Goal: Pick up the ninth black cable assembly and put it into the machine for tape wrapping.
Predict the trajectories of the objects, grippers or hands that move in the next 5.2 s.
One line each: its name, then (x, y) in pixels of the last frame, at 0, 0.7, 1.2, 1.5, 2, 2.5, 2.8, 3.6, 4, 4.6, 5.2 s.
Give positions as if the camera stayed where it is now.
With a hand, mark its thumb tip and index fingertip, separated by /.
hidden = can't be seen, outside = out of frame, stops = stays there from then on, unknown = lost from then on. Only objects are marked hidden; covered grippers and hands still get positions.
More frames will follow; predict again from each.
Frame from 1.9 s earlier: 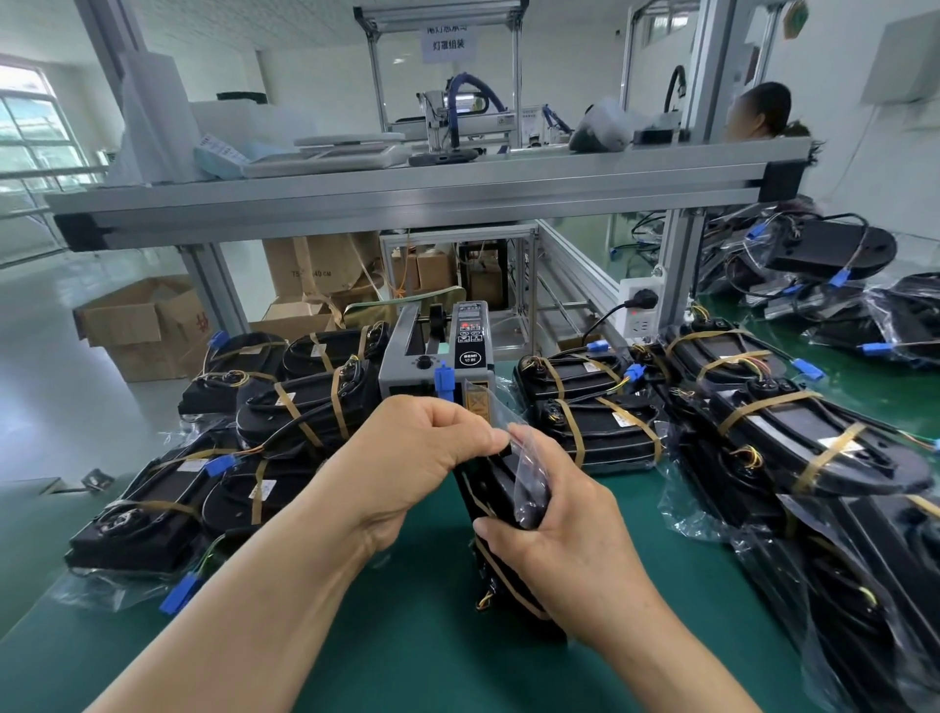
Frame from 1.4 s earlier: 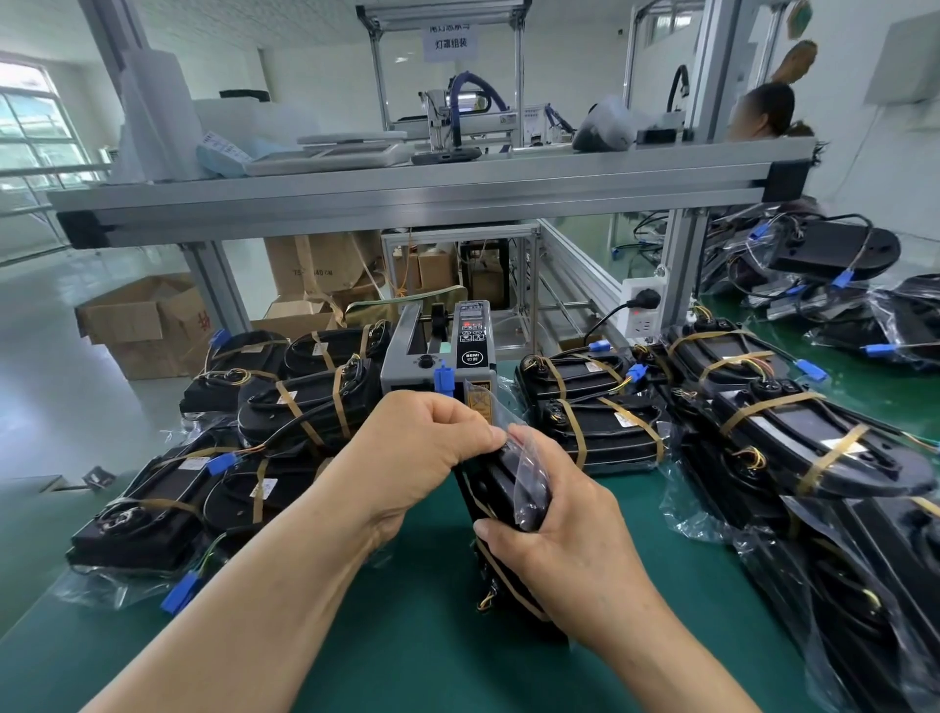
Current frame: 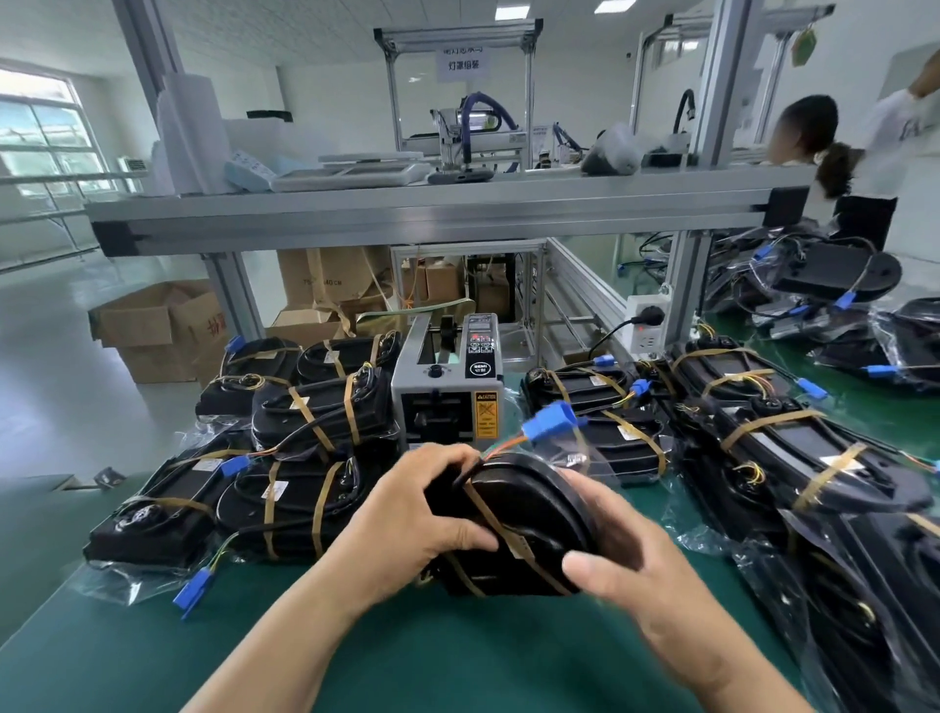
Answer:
black oval cable assembly with blue connector: (511, 526) (548, 559) (520, 544) (518, 543) (523, 543) (520, 547) (518, 548) (528, 554) (529, 555) (513, 552) (530, 553)
left hand: (502, 545)/(490, 454) (539, 533)/(551, 532) (429, 407)/(438, 411) (435, 419)/(438, 428) (426, 405)/(424, 410) (524, 507)/(526, 527) (516, 508)/(519, 524) (520, 518)/(508, 509) (526, 508)/(504, 508) (507, 522)/(493, 500) (459, 484)/(467, 489)
right hand: (549, 568)/(538, 473) (590, 500)/(546, 498) (558, 591)/(544, 502) (560, 606)/(541, 512) (552, 609)/(542, 512) (508, 615)/(520, 516) (508, 615)/(520, 519) (500, 612)/(518, 518) (504, 612)/(518, 516) (531, 565)/(519, 482) (469, 513)/(482, 493)

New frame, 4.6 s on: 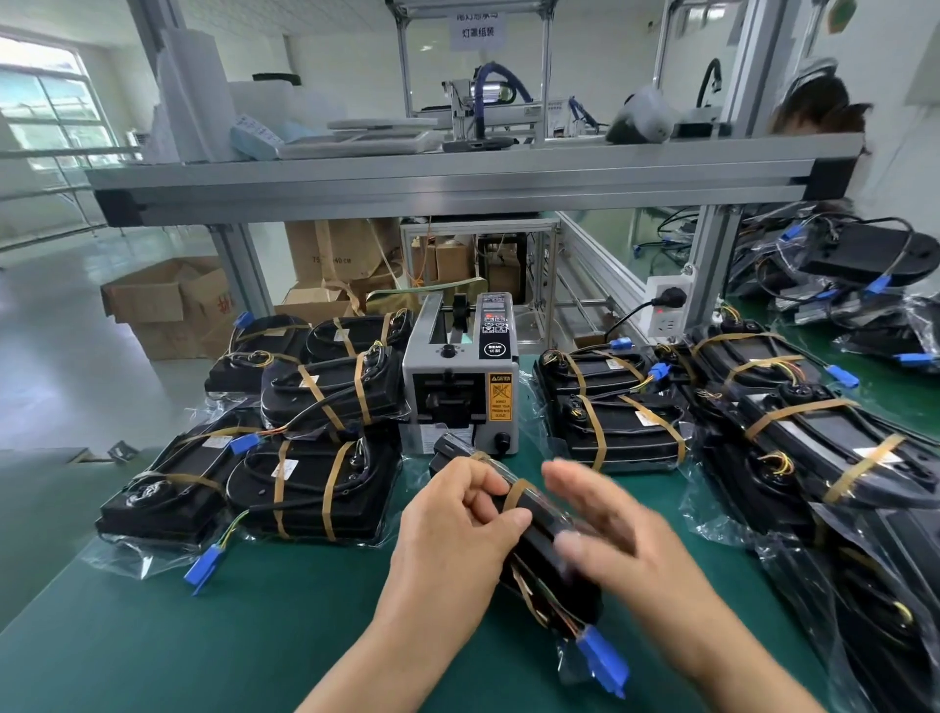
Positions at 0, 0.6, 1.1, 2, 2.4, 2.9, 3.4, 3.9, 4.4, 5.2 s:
black oval cable assembly with blue connector: (532, 541) (548, 542) (562, 533) (567, 538) stops
left hand: (525, 509)/(512, 487) (476, 470)/(484, 475) (453, 394)/(449, 401) (520, 422)/(517, 432) (520, 423)/(518, 436) (525, 421)/(519, 438) (526, 421)/(517, 438) (527, 421)/(520, 438) (523, 417)/(518, 427) (509, 425)/(519, 429)
right hand: (552, 556)/(538, 470) (485, 499)/(498, 479) (524, 489)/(531, 474) (521, 494)/(529, 474) (521, 492)/(528, 471) (521, 491)/(528, 471) (522, 494)/(530, 472) (521, 491)/(529, 470) (523, 493)/(530, 469) (482, 471)/(524, 475)

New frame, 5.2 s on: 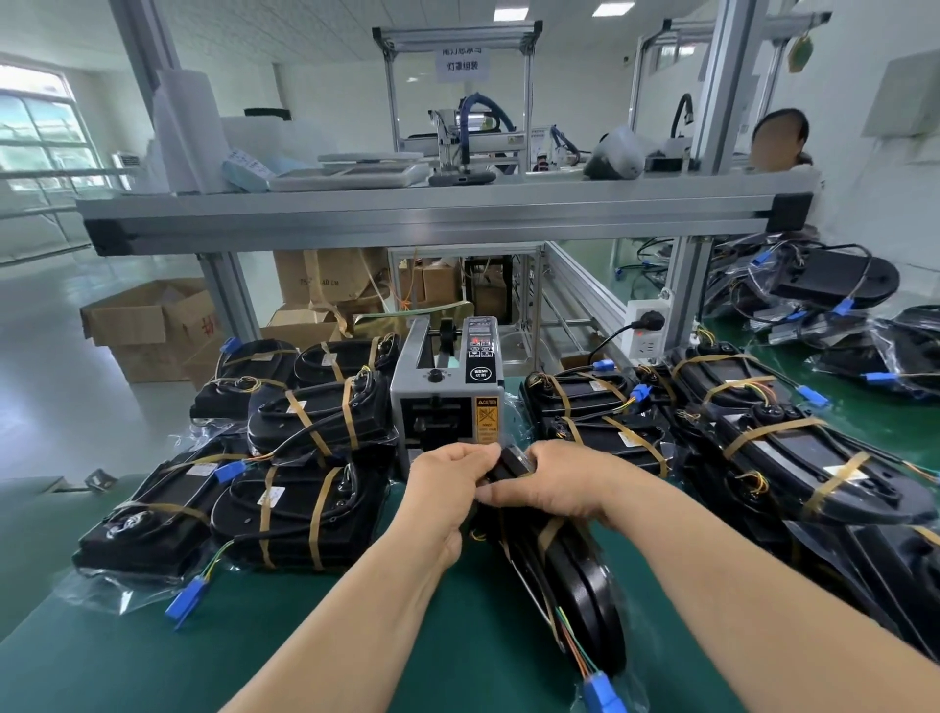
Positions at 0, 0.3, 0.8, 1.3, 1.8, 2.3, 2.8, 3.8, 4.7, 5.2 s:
black oval cable assembly with blue connector: (555, 562) (575, 558) (549, 501) (550, 503) (541, 517) (542, 522) (538, 522) (539, 516) (522, 525) (519, 552)
left hand: (495, 448)/(505, 452) (466, 452)/(484, 461) (432, 422)/(434, 428) (446, 404)/(442, 407) (539, 436)/(538, 452) (534, 441)/(537, 458) (534, 449)/(527, 451) (516, 432)/(482, 414) (550, 469)/(532, 433) (563, 582)/(547, 472)
right hand: (468, 496)/(510, 498) (506, 482)/(525, 475) (553, 469)/(559, 413) (599, 435)/(556, 421) (602, 436)/(553, 417) (590, 434)/(549, 431) (593, 438)/(542, 424) (601, 453)/(552, 435) (546, 507)/(555, 471) (570, 526)/(543, 514)

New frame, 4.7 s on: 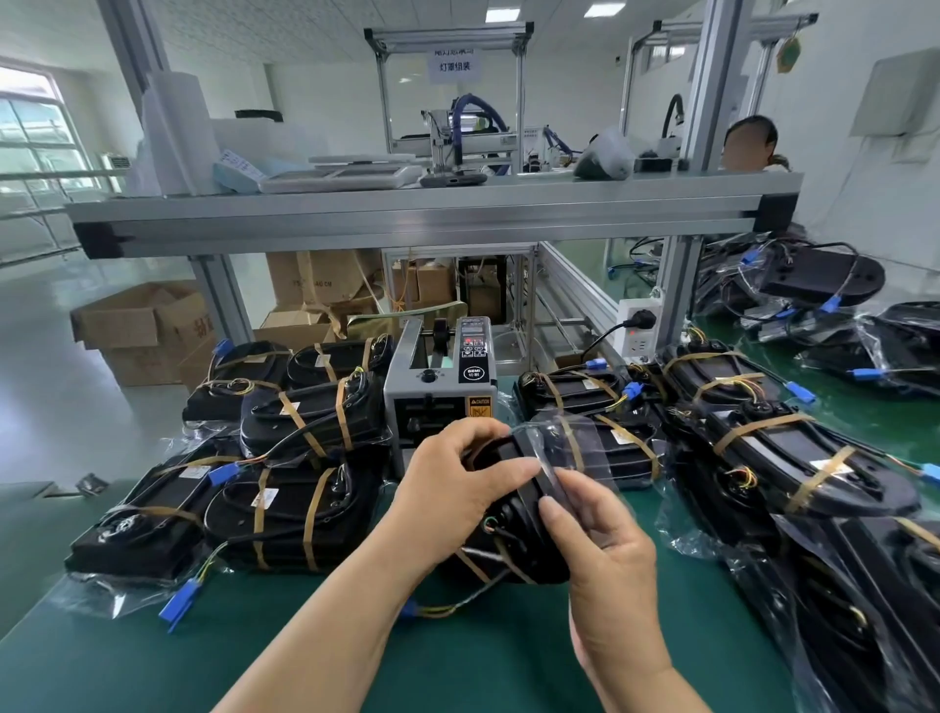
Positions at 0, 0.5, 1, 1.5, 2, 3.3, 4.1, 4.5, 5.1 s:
black oval cable assembly with blue connector: (514, 522) (512, 549) (513, 553) (494, 551) (501, 551) (509, 579) (510, 585) (505, 552) (504, 550)
left hand: (541, 466)/(523, 431) (555, 578)/(539, 470) (561, 598)/(541, 489) (423, 421)/(428, 430) (421, 418)/(421, 419) (527, 540)/(508, 554) (552, 559)/(514, 517) (557, 570)/(513, 516) (552, 572)/(489, 528)
right hand: (538, 504)/(547, 469) (562, 522)/(534, 511) (558, 534)/(548, 526) (555, 546)/(552, 538) (554, 547)/(550, 543) (543, 537)/(538, 546) (546, 538)/(540, 552) (547, 514)/(540, 514) (459, 454)/(474, 462)

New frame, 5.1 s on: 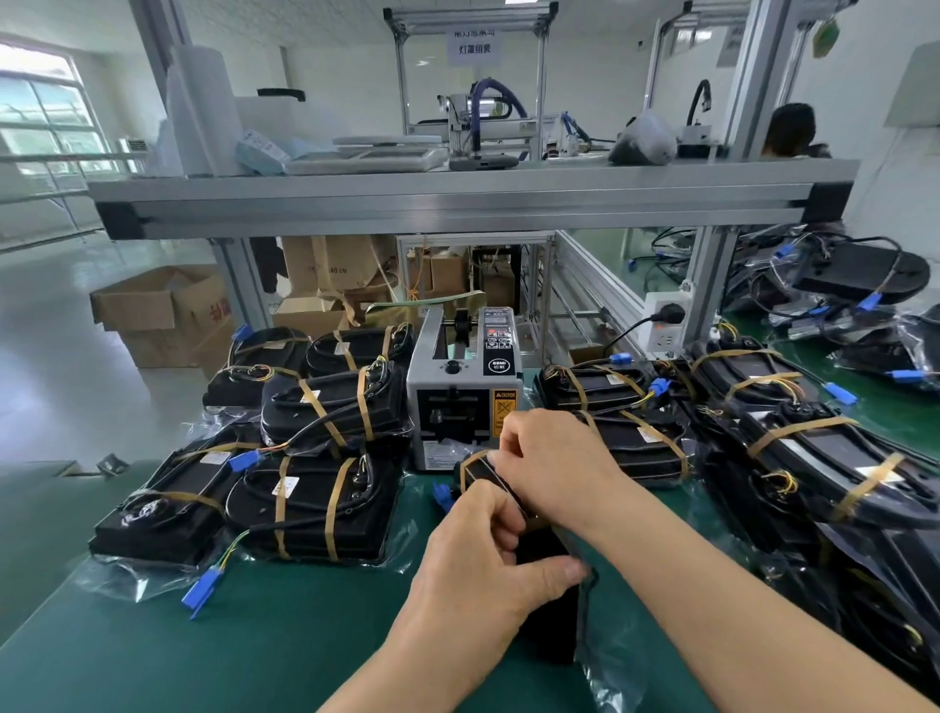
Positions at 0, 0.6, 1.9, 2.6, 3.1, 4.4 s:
black oval cable assembly with blue connector: (536, 551) (528, 550) (530, 552) (527, 554) (526, 554) (566, 550)
left hand: (592, 578)/(522, 529) (454, 425)/(463, 444) (518, 446)/(510, 459) (511, 448)/(500, 465) (508, 446)/(492, 436) (484, 504)/(484, 489)
right hand: (487, 449)/(502, 458) (526, 448)/(533, 465) (522, 433)/(530, 463) (515, 434)/(524, 463) (510, 433)/(524, 462) (523, 464)/(537, 442)

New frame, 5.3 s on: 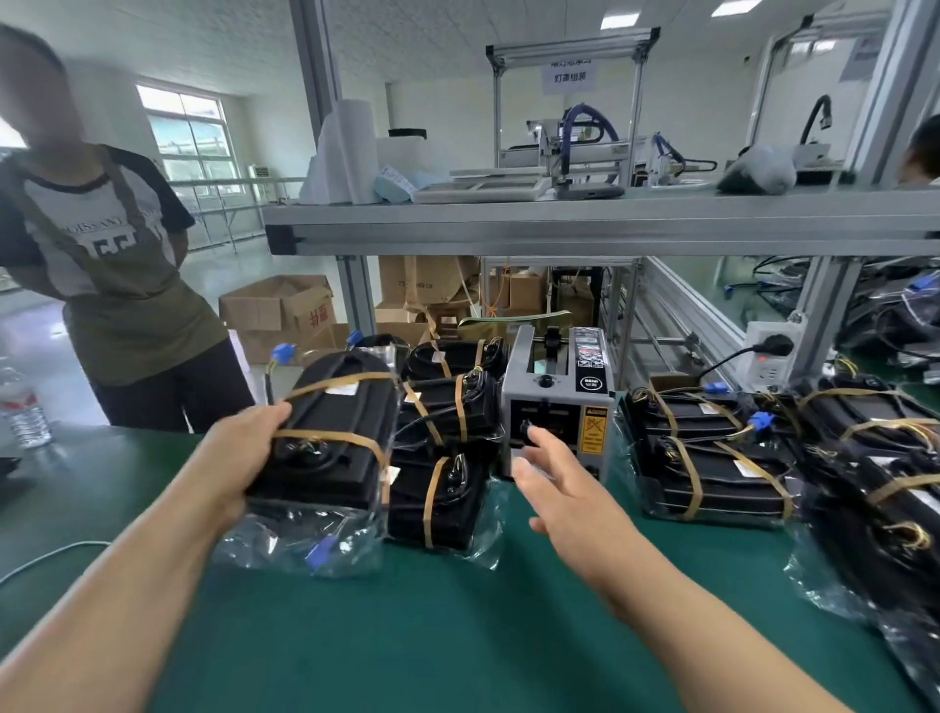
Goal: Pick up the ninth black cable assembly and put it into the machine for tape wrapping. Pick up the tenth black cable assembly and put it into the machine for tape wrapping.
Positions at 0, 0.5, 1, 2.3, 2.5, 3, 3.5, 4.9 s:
black oval cable assembly with blue connector: (331, 434) (311, 433) (316, 433) (307, 441) stops
black oval cable assembly with blue connector: (720, 479) (720, 479) (720, 479) (722, 483) (727, 478) (653, 565) (645, 584) (652, 588)
left hand: (294, 409)/(304, 424) (284, 415)/(288, 433) (290, 412)/(288, 412) (678, 456)/(658, 466) (668, 454)/(667, 464) (585, 603)/(568, 582) (588, 464)/(603, 416) (665, 478)/(663, 482)
right hand: (515, 452)/(523, 415) (587, 506)/(565, 500) (560, 510)/(543, 498) (736, 486)/(757, 469) (762, 470)/(780, 434) (645, 521)/(675, 460) (624, 560)/(627, 481) (626, 573)/(617, 481)

